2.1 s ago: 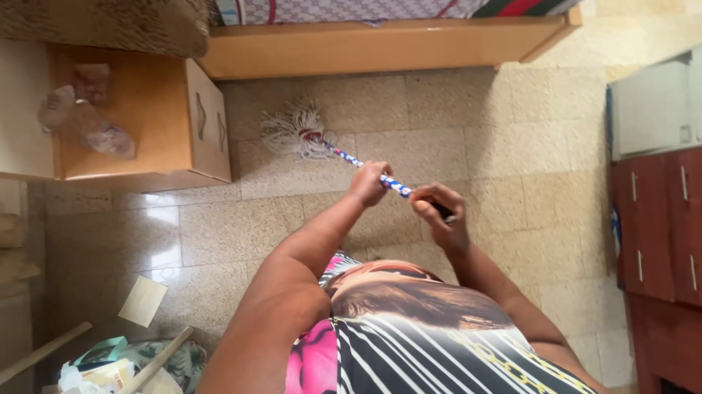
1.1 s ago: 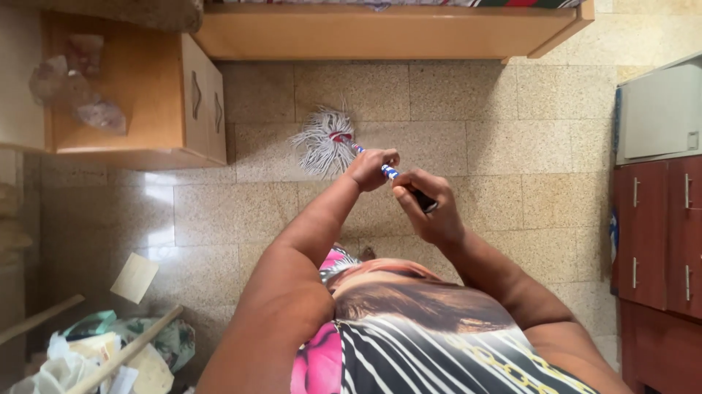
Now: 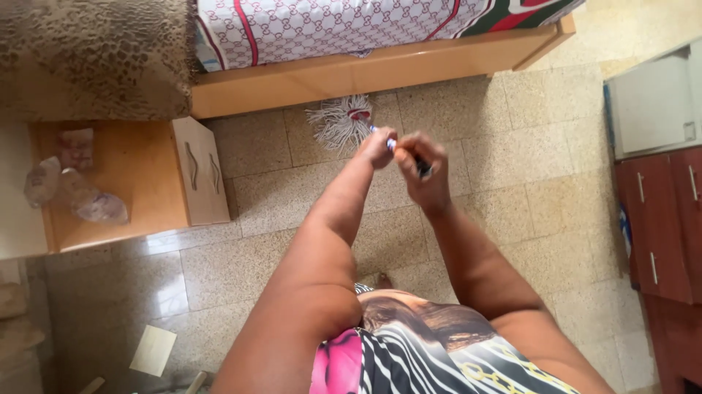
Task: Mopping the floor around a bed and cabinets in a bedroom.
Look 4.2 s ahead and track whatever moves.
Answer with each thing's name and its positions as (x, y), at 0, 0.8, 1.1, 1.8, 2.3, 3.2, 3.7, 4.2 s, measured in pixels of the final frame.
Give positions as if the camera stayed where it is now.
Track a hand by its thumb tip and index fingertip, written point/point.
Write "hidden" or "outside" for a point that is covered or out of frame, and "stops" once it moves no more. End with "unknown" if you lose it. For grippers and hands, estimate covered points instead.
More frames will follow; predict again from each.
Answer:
string mop with blue floral handle: (373, 129) (361, 279) (353, 279) (275, 139) (343, 98) (454, 65) (404, 52) (366, 54)
left hand: (396, 148)/(394, 147) (397, 270)/(391, 266) (386, 259)/(383, 255) (319, 146)/(314, 147) (383, 128)/(378, 127) (460, 136)/(465, 128) (400, 137)/(402, 133) (363, 135)/(367, 131)
right hand: (397, 152)/(398, 156) (433, 359)/(432, 349) (425, 340)/(424, 333) (337, 167)/(335, 168) (412, 147)/(408, 143) (564, 105)/(552, 102) (445, 76)/(443, 79) (359, 69)/(362, 68)

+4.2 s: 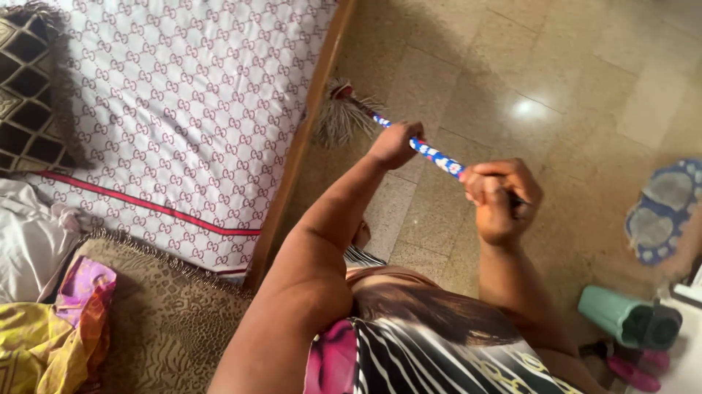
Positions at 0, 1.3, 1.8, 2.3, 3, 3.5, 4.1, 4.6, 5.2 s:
string mop with blue floral handle: (386, 124) (359, 79) (399, 17) (380, 84) (334, 164) (383, 32) outside (386, 73) (321, 192)
left hand: (423, 144)/(420, 138) (408, 116)/(408, 106) (434, 49)/(437, 44) (423, 97)/(424, 93) (388, 174)/(387, 165) (429, 62)/(430, 49) (465, 5)/(461, 1) (434, 79)/(430, 77) (384, 189)/(380, 182)
right hand: (494, 178)/(483, 170) (470, 103)/(467, 99) (518, 4)/(502, 13) (536, 57)/(515, 67) (465, 125)/(453, 133) outside outside outside (456, 144)/(454, 151)

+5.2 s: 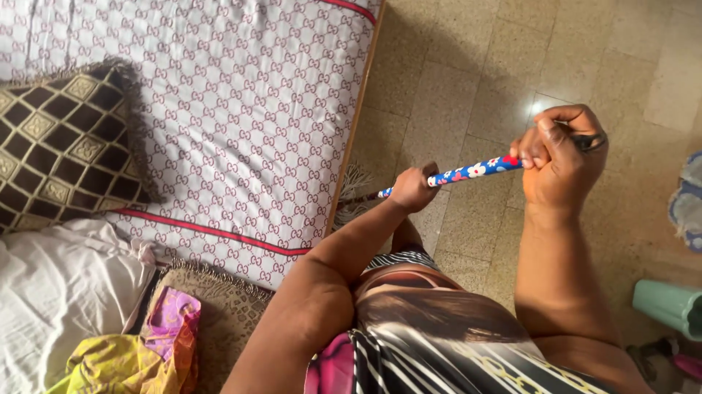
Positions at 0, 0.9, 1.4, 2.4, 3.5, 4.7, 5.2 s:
string mop with blue floral handle: (386, 193) outside outside (426, 162) outside (420, 182) (497, 32)
left hand: (439, 184)/(434, 178) outside outside (426, 172)/(424, 165) outside (425, 166)/(422, 159) (490, 39)/(484, 38)
right hand: (550, 117)/(546, 125) outside unknown

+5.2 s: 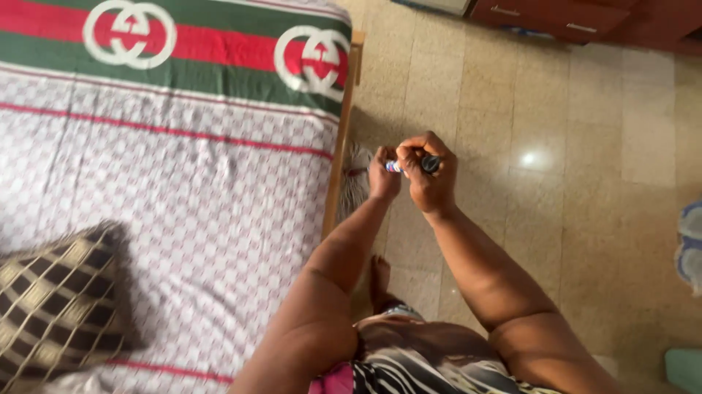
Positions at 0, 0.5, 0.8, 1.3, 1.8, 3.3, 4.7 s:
string mop with blue floral handle: (391, 165) (396, 111) (394, 127) (351, 279) (355, 342) (375, 191) (389, 168)
left hand: (402, 157)/(397, 155) (405, 122)/(395, 120) (399, 136)/(394, 133) (386, 281)/(383, 270) (376, 318)/(369, 311) (426, 201)/(416, 194) (424, 153)/(420, 149)
right hand: (403, 151)/(404, 154) (414, 83)/(414, 89) (412, 113)/(411, 118) (387, 337)/(388, 335) outside/(366, 388) (471, 196)/(463, 193) (492, 82)/(484, 102)

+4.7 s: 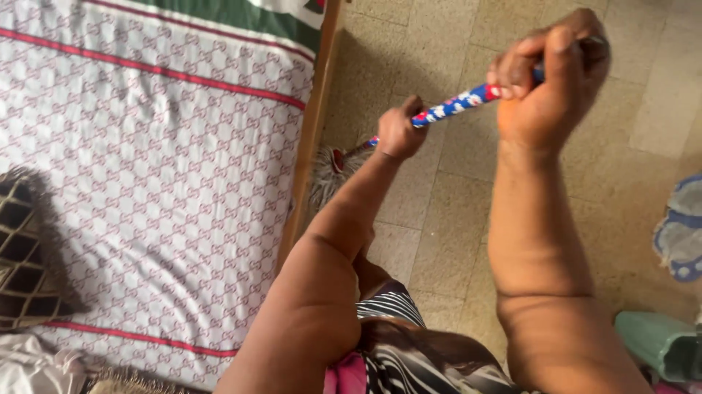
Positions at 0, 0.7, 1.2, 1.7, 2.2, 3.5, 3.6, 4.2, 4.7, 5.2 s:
string mop with blue floral handle: (378, 139) (371, 51) (368, 93) (357, 255) (346, 337) (368, 202) (369, 221) (364, 344) (378, 225) (399, 51)
left hand: (426, 118)/(422, 113) (429, 53)/(425, 50) (416, 103)/(410, 99) (394, 235)/(391, 233) (384, 291)/(377, 285) (411, 170)/(409, 165) (412, 185)/(410, 181) (396, 293)/(397, 288) (408, 181)/(410, 172) (409, 58)/(413, 46)
right hand: (568, 35)/(540, 66) outside (474, 62)/(471, 77) (440, 362)/(435, 343) outside (507, 118)/(505, 129) (513, 163)/(508, 172) (481, 389)/(472, 385) (514, 198)/(508, 206) (452, 12)/(452, 21)

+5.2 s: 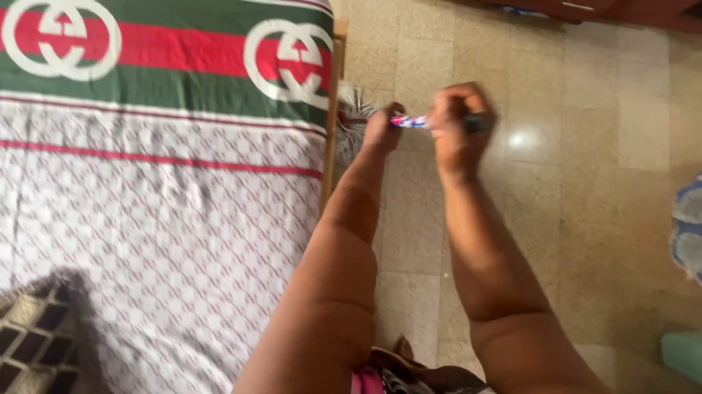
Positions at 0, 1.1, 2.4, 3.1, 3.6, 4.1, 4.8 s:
string mop with blue floral handle: (395, 121) (399, 311) (374, 211) (401, 168) (417, 326) (412, 350) (437, 201)
left hand: (401, 120)/(402, 109) (431, 296)/(428, 284) (392, 218)/(395, 213) (426, 190)/(427, 179) (443, 344)/(446, 332) (432, 350)/(432, 336) (443, 222)/(444, 209)
right hand: (447, 96)/(447, 102) outside (395, 299)/(403, 298) (419, 207)/(420, 210) outside outside (459, 257)/(457, 260)

